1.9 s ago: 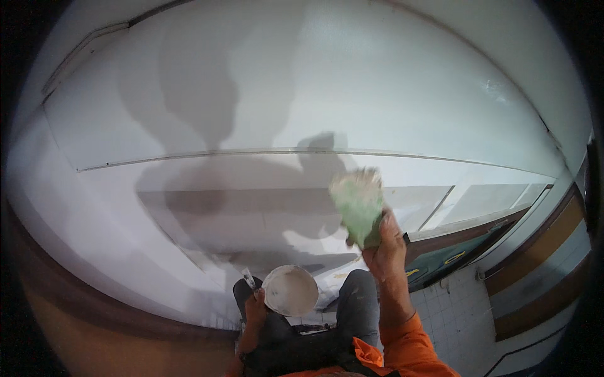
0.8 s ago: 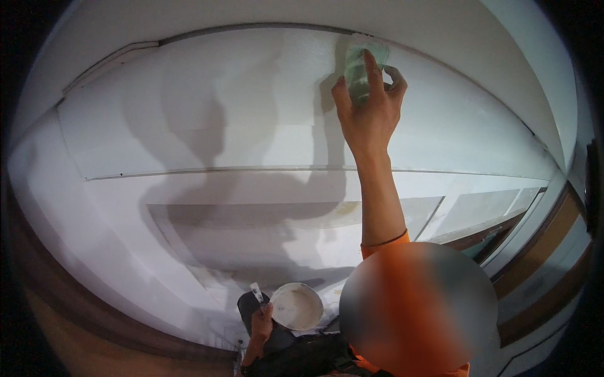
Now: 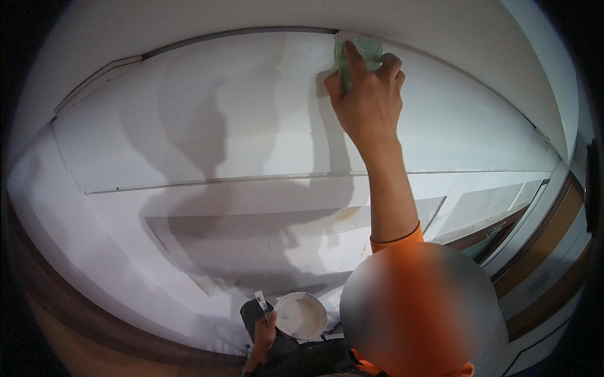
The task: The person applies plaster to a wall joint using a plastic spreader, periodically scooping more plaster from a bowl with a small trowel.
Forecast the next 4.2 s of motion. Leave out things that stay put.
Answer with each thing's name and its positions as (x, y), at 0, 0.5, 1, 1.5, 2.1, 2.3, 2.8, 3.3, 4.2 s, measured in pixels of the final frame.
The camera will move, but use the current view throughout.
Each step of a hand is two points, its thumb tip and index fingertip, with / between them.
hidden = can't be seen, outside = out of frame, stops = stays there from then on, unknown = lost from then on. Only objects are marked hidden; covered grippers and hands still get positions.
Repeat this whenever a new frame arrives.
green plastic spreader: (359, 57) (371, 84) (372, 63) (381, 170) (340, 297) (320, 300) (313, 304) (320, 301) (325, 308)
small metal trowel: (263, 305) (264, 303) (262, 305) (257, 307) (265, 299) (265, 298) (269, 296) (273, 294) (259, 296)
left hand: (274, 313)/(275, 320) (274, 311)/(276, 318) (273, 312)/(275, 319) (269, 310)/(270, 314) (276, 308)/(275, 307) (277, 309)/(277, 310) (278, 307)/(278, 314) (281, 307)/(282, 313) (273, 307)/(273, 305)
right hand: (340, 77)/(352, 49) (363, 104)/(369, 77) (355, 79)/(369, 56) (388, 175)/(375, 151) (350, 301)/(347, 295) (335, 304)/(330, 298) (321, 304)/(310, 300) (327, 303)/(316, 299) (326, 315)/(319, 308)

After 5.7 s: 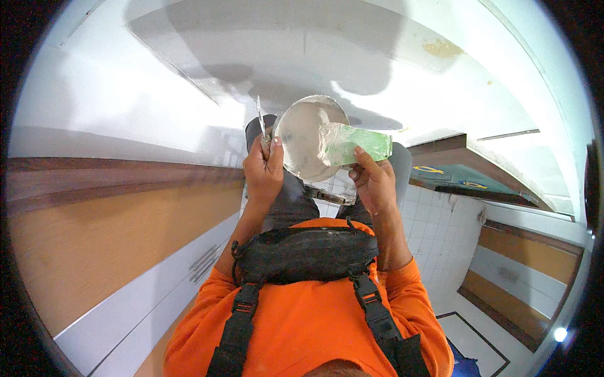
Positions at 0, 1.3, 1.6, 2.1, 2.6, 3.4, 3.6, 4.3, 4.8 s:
green plastic spreader: (353, 144) (378, 140) (439, 80) hidden hidden hidden hidden hidden hidden
left hand: (277, 140)/(276, 132) (271, 138)/(278, 143) (274, 139)/(279, 145) (278, 138)/(281, 147) (280, 141)/(283, 147) (279, 139)/(279, 150) (280, 138)/(280, 148) (280, 138)/(281, 145) (279, 136)/(278, 140)
right hand: (360, 151)/(355, 145) (382, 167)/(375, 138) (477, 123)/(446, 63) unknown

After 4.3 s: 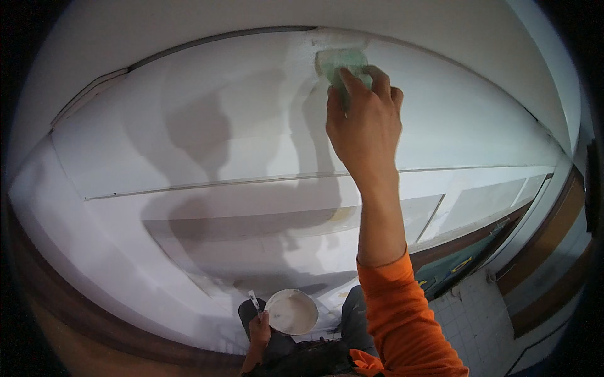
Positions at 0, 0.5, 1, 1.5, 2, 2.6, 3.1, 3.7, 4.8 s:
green plastic spreader: (342, 72) (398, 130) (433, 86) (413, 64) (304, 49) (392, 98) (378, 211) (391, 285) (403, 309)
small metal trowel: (256, 304) (254, 303) (255, 303) (256, 303) (255, 304) (255, 305) (249, 307) (258, 307) (339, 306)
white plaster bowl: (291, 312) (290, 311) (291, 312) (290, 312) (290, 312) (291, 314) (292, 308) (304, 308) (369, 320)
left hand: (266, 312)/(268, 318) (265, 311)/(265, 315) (264, 310)/(269, 317) (266, 311)/(270, 316) (264, 312)/(268, 318) (265, 314)/(265, 318) (263, 314)/(262, 314) (269, 313)/(277, 314) (341, 314)/(338, 324)
right hand: (339, 93)/(347, 73) (412, 152)/(412, 139) (441, 97)/(448, 90) (405, 70)/(409, 60) (309, 66)/(306, 39) (390, 104)/(386, 103) (394, 215)/(395, 209) (403, 293)/(400, 288) (411, 317)/(408, 316)

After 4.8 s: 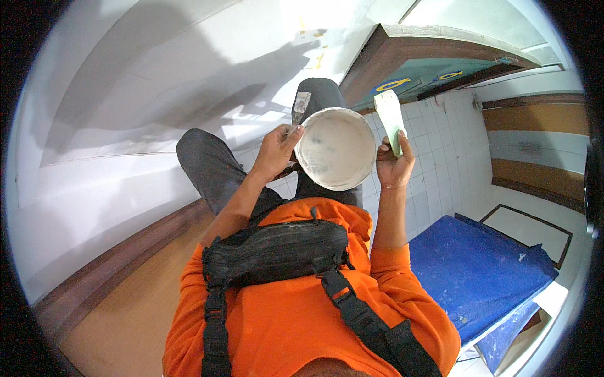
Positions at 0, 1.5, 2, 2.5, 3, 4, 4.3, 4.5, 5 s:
green plastic spreader: (390, 120) (316, 95) (272, 106) (337, 83) (322, 89) (298, 109) (294, 120) (305, 94) (293, 107)
small metal trowel: (297, 115) (291, 108) (297, 86) (256, 107) (259, 109) (250, 110) (261, 112) (245, 109) (258, 110)
left hand: (301, 128)/(301, 140) (287, 113)/(286, 106) (263, 110)/(284, 114) (246, 127)/(249, 102) (252, 132)/(251, 102) (243, 131)/(244, 98) (247, 132)/(247, 99) (237, 133)/(236, 105) (247, 135)/(245, 105)
right hand: (402, 134)/(397, 131) (333, 116)/(333, 108) (287, 132)/(289, 124) (341, 115)/(344, 98) (333, 122)/(332, 105) (316, 136)/(314, 120) (310, 136)/(308, 119) (315, 126)/(314, 106) (312, 134)/(311, 114)

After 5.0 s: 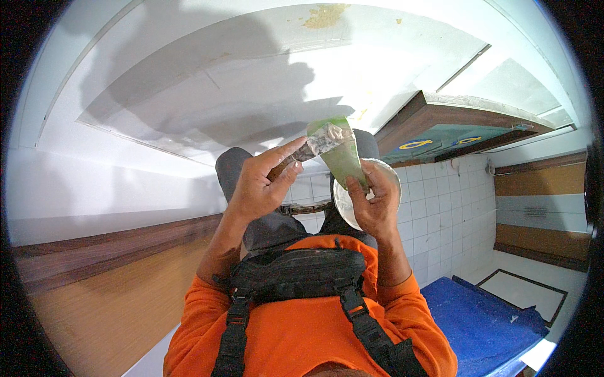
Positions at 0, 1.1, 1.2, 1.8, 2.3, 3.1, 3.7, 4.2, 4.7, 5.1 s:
green plastic spreader: (339, 153) (365, 126) (365, 127) (346, 142) (346, 142) (343, 142) (349, 136) (344, 96) (326, 95) (346, 76)
small metal trowel: (311, 148) (300, 141) (302, 142) (309, 139) (280, 126) (285, 138) (288, 128) (285, 159) stops
left hand: (295, 168)/(299, 140) (288, 160)/(289, 140) (290, 162)/(291, 142) (297, 161)/(305, 144) (279, 146)/(274, 125) (283, 154)/(285, 133) (283, 148)/(280, 131) (287, 167)/(288, 163) (291, 170)/(293, 167) (291, 168)/(293, 169)
right hand: (351, 180)/(353, 163) (370, 152)/(375, 139) (370, 153)/(375, 139) (346, 169)/(356, 155) (359, 169)/(360, 151) (358, 161)/(359, 147) (365, 157)/(362, 140) (352, 132)/(341, 96) (359, 93)/(322, 78) (384, 82)/(343, 63)

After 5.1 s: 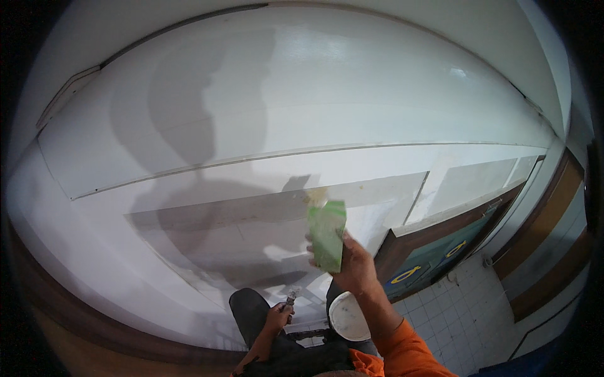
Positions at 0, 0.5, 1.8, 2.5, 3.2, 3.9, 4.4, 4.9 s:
green plastic spreader: (327, 233) (354, 50) (330, 30) (361, 56) (368, 48) (374, 74) (378, 85) (371, 106)
small metal trowel: (290, 300) (290, 299) (291, 301) (292, 300) (291, 301) (291, 301) (292, 300) (280, 276)
left hand: (291, 306)/(293, 307) (291, 307)/(293, 307) (293, 309)/(294, 310) (292, 308)/(293, 310) (293, 309)/(293, 309) (293, 308)/(295, 308) (293, 308)/(295, 309) (274, 288)/(281, 291)
right hand: (348, 232)/(324, 224) (345, 62)/(365, 43) (314, 46)/(338, 24) (347, 72)/(371, 51) (353, 57)/(377, 42) (397, 65)/(371, 63) (394, 99)/(388, 86) (387, 132)/(385, 117)

